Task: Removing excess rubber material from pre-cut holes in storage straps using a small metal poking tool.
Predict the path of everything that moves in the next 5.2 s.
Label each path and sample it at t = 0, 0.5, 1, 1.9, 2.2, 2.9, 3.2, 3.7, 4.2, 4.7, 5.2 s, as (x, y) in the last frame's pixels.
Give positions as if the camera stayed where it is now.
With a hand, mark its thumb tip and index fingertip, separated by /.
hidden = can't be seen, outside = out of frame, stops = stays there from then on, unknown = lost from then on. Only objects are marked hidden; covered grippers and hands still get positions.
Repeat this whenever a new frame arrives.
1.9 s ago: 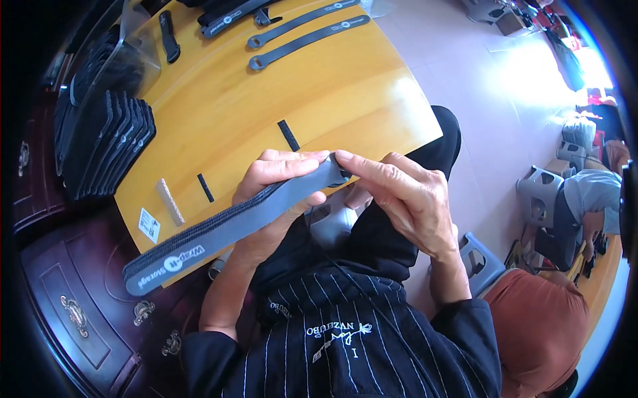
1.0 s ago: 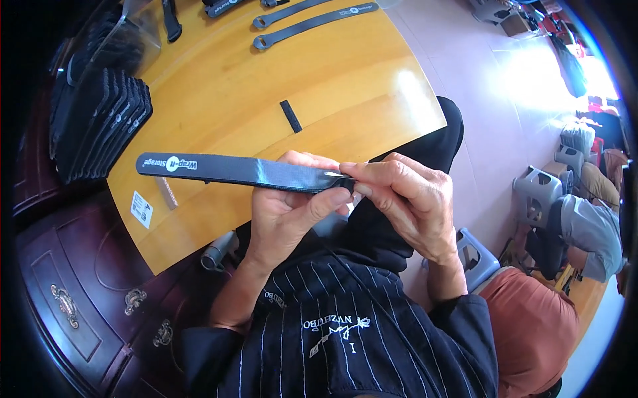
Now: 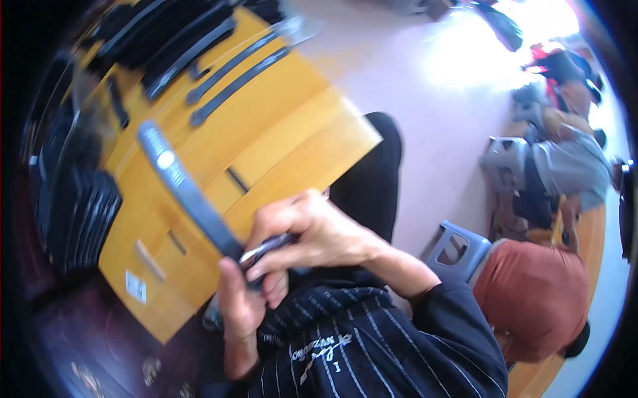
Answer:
stack of gray storage straps: (199, 209) (259, 236) (215, 229) (189, 226) (186, 229) (161, 249) (171, 259) (189, 273) (179, 266) (179, 260) (196, 280)
small metal poking tool: (267, 247) (295, 151) (317, 91) (223, 125) (226, 128) (270, 215) (252, 235) (245, 227) (239, 237) (242, 234) (238, 228)
gray storage strap: (353, 115) (410, 54) (316, 81) (264, 88) (265, 94) (257, 99) stops
left hand: (213, 258)/(279, 261) (262, 289)/(275, 303) (227, 281)/(265, 288) (204, 267)/(241, 256) (216, 264)/(241, 247) (200, 236)/(193, 206) (211, 242)/(198, 212) (228, 238)/(201, 219) (213, 239)/(187, 222) (214, 237)/(190, 219) (223, 235)/(193, 224)
right hand: (258, 272)/(258, 252) (452, 48)/(450, 56) (316, 96)/(325, 89) (225, 133)/(235, 115) (225, 149)/(232, 117) (270, 223)/(273, 214) (256, 244)/(249, 228) (256, 234)/(250, 221) (250, 245)/(241, 229) (254, 243)/(243, 225) (249, 238)/(238, 221)

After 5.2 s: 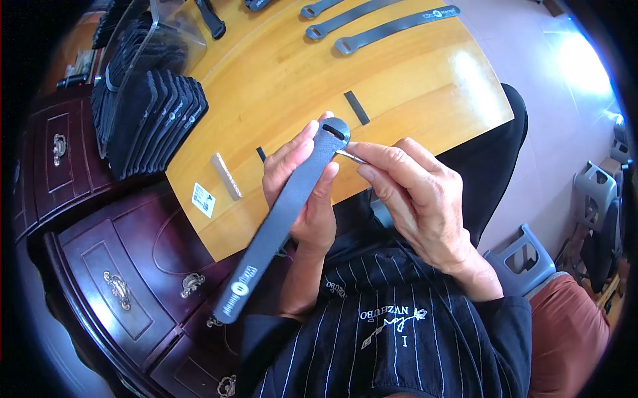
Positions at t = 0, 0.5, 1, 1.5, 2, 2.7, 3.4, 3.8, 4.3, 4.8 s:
stack of gray storage straps: (286, 209) (324, 222) (339, 224) (356, 228) (352, 229) (280, 178) (292, 181) (284, 171) (272, 175) (292, 149)
small metal poking tool: (357, 159) (351, 153) (350, 143) (371, 148) (365, 147) (391, 147) (398, 181) (367, 205) (356, 188) (360, 160)
left hand: (335, 163)/(300, 141) (341, 157)/(317, 155) (347, 156)/(323, 147) (364, 160)/(350, 158) (358, 164)/(337, 160) (347, 169)/(329, 138) (389, 203)/(382, 176) (359, 217)/(362, 185) (368, 208)/(364, 193) (317, 200)/(343, 213)
right hand: (367, 176)/(359, 152) (362, 166)/(355, 142) (359, 156)/(348, 144) (377, 165)/(376, 154) (369, 161)/(367, 142) (398, 158)/(391, 132) (415, 192)/(412, 173) (389, 214)/(378, 196) (384, 201)/(377, 183) (394, 177)/(377, 154)

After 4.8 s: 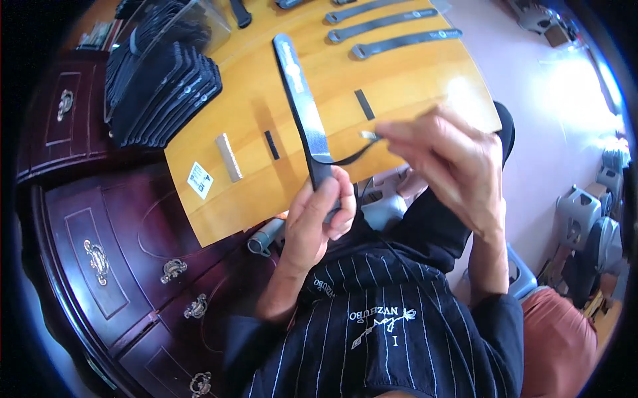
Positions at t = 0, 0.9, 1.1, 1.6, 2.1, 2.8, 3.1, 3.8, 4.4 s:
stack of gray storage straps: (309, 127) (341, 162) (311, 133) (301, 113) (297, 113) (272, 136) (280, 145) (298, 204) (331, 215)
small metal poking tool: (374, 136) (522, 93) (538, 91) (421, 69) (403, 69) (376, 173) (377, 171) (364, 161) (356, 151)
gray storage strap: (349, 159) (577, 104) (535, 66) (451, 59) (418, 63) stops
left hand: (325, 176)/(347, 192) (333, 235)/(343, 244) (321, 207)/(343, 222) (298, 171)/(342, 186) (292, 166)/(339, 177) (313, 147)/(320, 119) (329, 153)/(328, 124) (337, 170)/(322, 143) (347, 158)/(328, 152)
right hand: (401, 155)/(389, 131) (590, 103)/(581, 110) (528, 82)/(535, 83) (424, 81)/(433, 73) (394, 83)/(410, 69) (376, 183)/(381, 169) (381, 182)/(383, 167) (373, 178)/(369, 156) (366, 166)/(353, 154)

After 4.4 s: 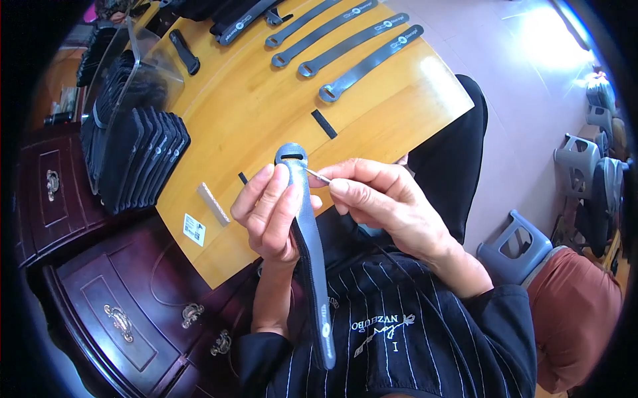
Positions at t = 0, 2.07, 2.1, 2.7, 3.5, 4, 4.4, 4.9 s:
stack of gray storage straps: (311, 249) (248, 193) (243, 194) (252, 178) (288, 153) (274, 177) (208, 123) (206, 111)
small metal poking tool: (323, 178) hidden hidden (336, 184) (349, 214) hidden hidden hidden
gray storage strap: hidden hidden hidden hidden (321, 229) (559, 42) (539, 172) (394, 192)
left hand: (315, 188)/(293, 190) (329, 208)/(332, 188) (325, 209)/(330, 190) (341, 204)/(356, 197) (295, 217)/(331, 233) (288, 255)/(302, 259) (210, 148)/(208, 148) (199, 141)/(189, 130)
right hand: (336, 192)/(322, 182) (370, 224)/(360, 198) (367, 227)/(358, 200) (363, 195)/(351, 174) (336, 248)/(311, 181) unknown

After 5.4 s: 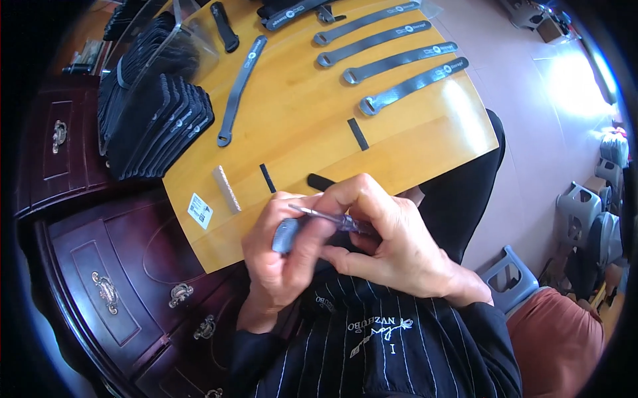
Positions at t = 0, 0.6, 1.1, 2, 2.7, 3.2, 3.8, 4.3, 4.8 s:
small metal poking tool: (332, 218) (408, 167) (394, 124) (425, 138) (445, 120) (440, 142) (421, 170) (461, 191) (463, 179)
gray storage strap: (399, 60) (399, 60) (399, 60) (399, 60) (399, 60) (394, 63) (383, 63) (406, 60) (396, 59)
gray storage strap: (414, 84) (414, 84) (414, 84) (433, 93) (444, 109) (444, 122) (432, 121) (469, 114) (473, 109)
gray storage strap: (311, 204) (326, 191) (310, 171) (333, 160) (384, 114) (380, 121) (375, 131) (383, 133) (383, 133)
left hand: (325, 219)/(315, 201) (272, 200)/(273, 186) (263, 211)/(258, 194) (270, 200)/(280, 183) (354, 117)/(372, 96) (418, 81)/(433, 68) (414, 79)/(423, 67) (419, 78)/(433, 61) (433, 76)/(440, 58)
right hand: (332, 253)/(330, 210) (388, 188)/(392, 182) (374, 139)/(379, 137) (411, 141)/(418, 142) (434, 126)/(439, 125) (435, 147)/(442, 147) (421, 175)/(429, 171) (450, 191)/(459, 190) (486, 171)/(476, 168)

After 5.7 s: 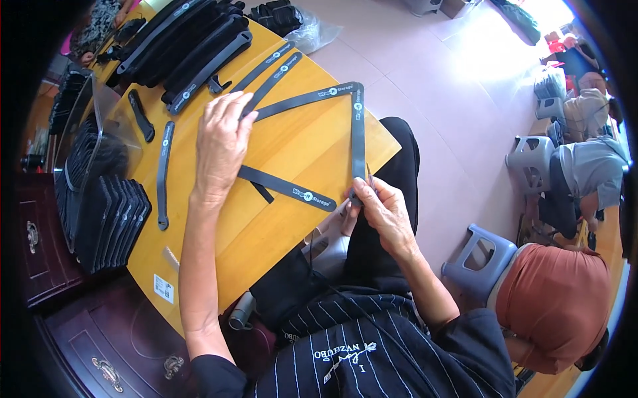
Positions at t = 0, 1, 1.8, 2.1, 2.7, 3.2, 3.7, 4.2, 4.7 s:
small metal poking tool: (370, 176) (313, 197) (308, 171) (291, 143) (281, 137) (276, 143) (275, 145) (260, 154) (275, 145)
gray storage strap: (358, 141) (343, 130) stops
gray storage strap: (274, 183) (265, 180) (247, 231) (235, 218) (232, 207) stops
left hand: (254, 114)/(250, 95) (226, 175)/(216, 172) (198, 270)/(195, 261) (193, 259)/(194, 254) (193, 244)/(188, 241) (193, 244)/(187, 242) (195, 242)/(188, 240) (190, 239)/(176, 228) (230, 234)/(201, 203)
right hand: (359, 179)/(349, 195) (310, 206)/(310, 185) (289, 198)/(302, 199) (275, 176)/(292, 173) (268, 163)/(286, 159) (265, 165)/(282, 162) (266, 163)/(280, 157) (250, 173)/(268, 162) (271, 158)/(291, 154)

